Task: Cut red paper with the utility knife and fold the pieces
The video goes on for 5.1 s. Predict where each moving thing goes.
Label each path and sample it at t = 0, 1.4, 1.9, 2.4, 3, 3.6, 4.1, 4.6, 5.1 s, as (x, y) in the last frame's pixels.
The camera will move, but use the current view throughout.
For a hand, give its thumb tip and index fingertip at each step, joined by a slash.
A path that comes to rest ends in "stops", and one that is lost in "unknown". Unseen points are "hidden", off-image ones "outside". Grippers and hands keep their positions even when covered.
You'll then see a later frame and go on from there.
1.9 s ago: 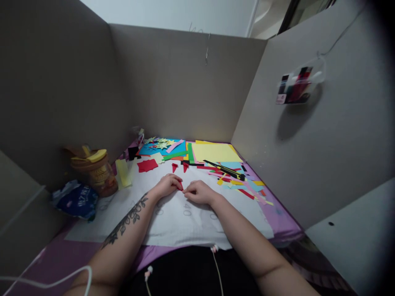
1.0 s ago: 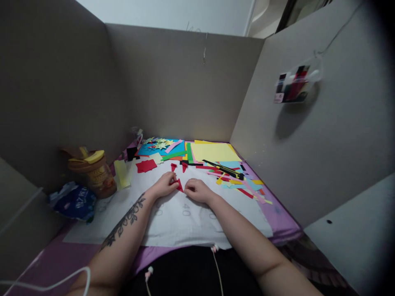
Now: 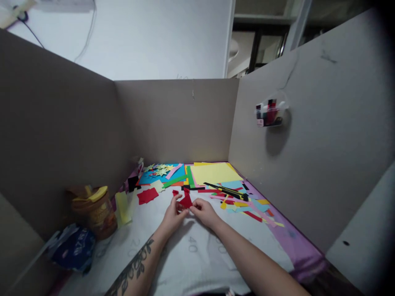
small folded red paper piece: (186, 201) (186, 210) (185, 206) stops
left hand: (188, 210)/(183, 196) (185, 209)/(186, 214) (183, 207)/(183, 206) (185, 208)/(185, 206) (185, 207)/(186, 206) (190, 211)/(187, 203) (188, 207)/(182, 202) (188, 211)/(184, 201) (188, 210)/(186, 202)

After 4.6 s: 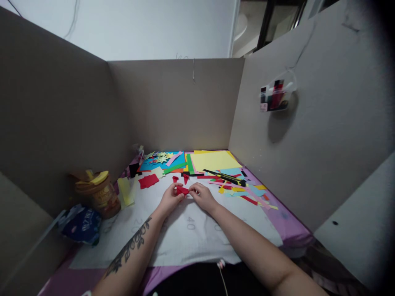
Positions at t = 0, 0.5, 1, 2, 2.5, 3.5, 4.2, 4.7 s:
small folded red paper piece: (182, 191) (182, 191) (180, 191) (181, 190) (188, 188) (190, 194) (189, 190) (187, 189)
left hand: (186, 194)/(183, 186) (186, 194)/(185, 187) (184, 191)/(181, 185) (186, 192)/(181, 183) (188, 195)/(187, 192) stops

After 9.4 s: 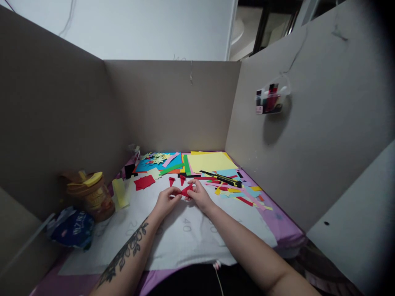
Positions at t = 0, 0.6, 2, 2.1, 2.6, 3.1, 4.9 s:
left hand: (181, 194)/(182, 194) (180, 194)/(182, 193) (182, 195)/(183, 192) (182, 194)/(183, 191) (179, 191)/(178, 189) (176, 189)/(176, 187) (171, 187)/(167, 184)
right hand: (187, 191)/(189, 184) (186, 195)/(188, 183) (185, 194)/(187, 184) (186, 193)/(188, 182) (185, 191)/(189, 180) (188, 190)/(191, 182) (168, 189)/(167, 189)

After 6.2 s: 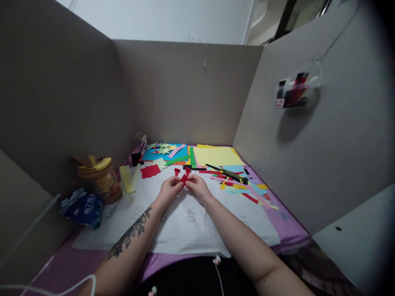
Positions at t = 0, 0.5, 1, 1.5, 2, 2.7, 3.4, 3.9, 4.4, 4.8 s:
small folded red paper piece: (184, 180) (185, 180) (184, 182) (184, 185) (184, 186) (178, 177) (183, 187) (184, 189) stops
left hand: (185, 183)/(183, 183) (184, 183)/(182, 183) (181, 181)/(181, 181) (183, 184)/(178, 181) (184, 186)/(184, 181) (176, 174)/(175, 178) (184, 179)/(184, 185) (186, 180)/(184, 188) stops
right hand: (185, 182)/(187, 181) (187, 184)/(188, 181) (191, 184)/(190, 183) (194, 183)/(191, 183) (187, 184)/(187, 188) (196, 176)/(195, 179) (189, 183)/(186, 181) stops

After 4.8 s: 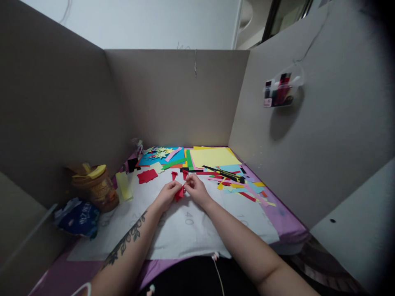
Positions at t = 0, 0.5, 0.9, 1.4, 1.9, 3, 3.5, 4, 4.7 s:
small folded red paper piece: (180, 194) (181, 196) (181, 195) (182, 192) (183, 189) (183, 186) (181, 183) (180, 184) (183, 188)

